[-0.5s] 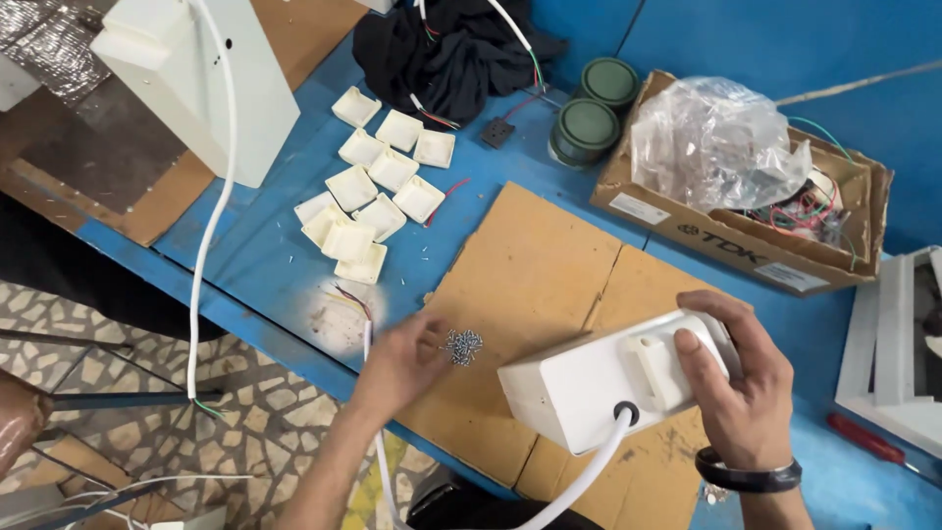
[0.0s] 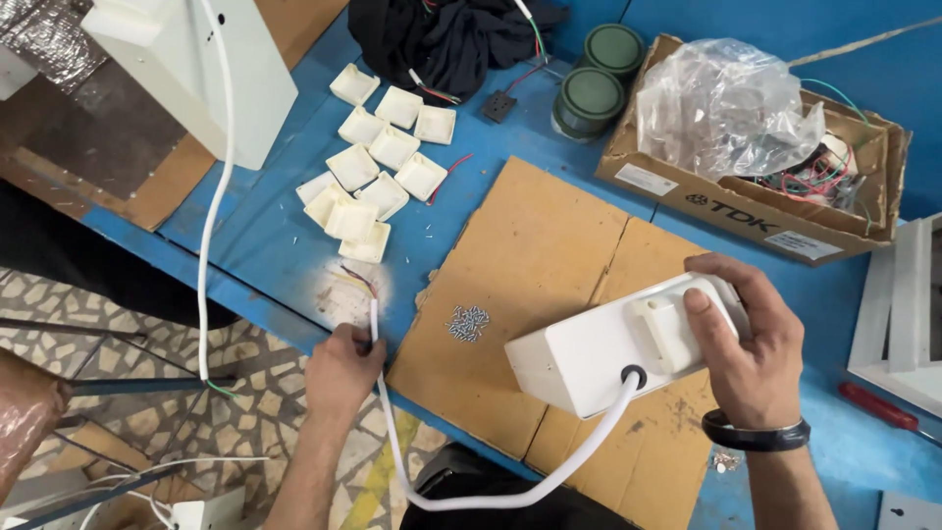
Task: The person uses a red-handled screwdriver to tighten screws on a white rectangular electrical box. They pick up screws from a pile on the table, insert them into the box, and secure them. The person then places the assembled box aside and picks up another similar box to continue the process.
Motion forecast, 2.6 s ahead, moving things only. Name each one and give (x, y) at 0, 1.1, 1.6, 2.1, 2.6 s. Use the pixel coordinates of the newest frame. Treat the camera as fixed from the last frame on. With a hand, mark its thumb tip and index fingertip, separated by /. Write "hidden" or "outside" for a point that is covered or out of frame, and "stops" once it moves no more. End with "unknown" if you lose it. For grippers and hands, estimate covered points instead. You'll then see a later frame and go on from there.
white rectangular electrical box: (626, 346) (677, 413) (691, 395) (671, 377) (672, 369)
white cable with colored wire ends: (427, 502) (599, 445) (593, 419) (589, 398) (498, 432)
left hand: (382, 345)/(363, 342) (642, 441)/(678, 434) (664, 432)/(682, 380) (660, 426)/(661, 351) (621, 453)/(614, 335)
right hand: (695, 296)/(700, 269) (819, 396)/(774, 374) (696, 428)/(800, 386) (678, 394)/(764, 362) (644, 392)/(734, 348)

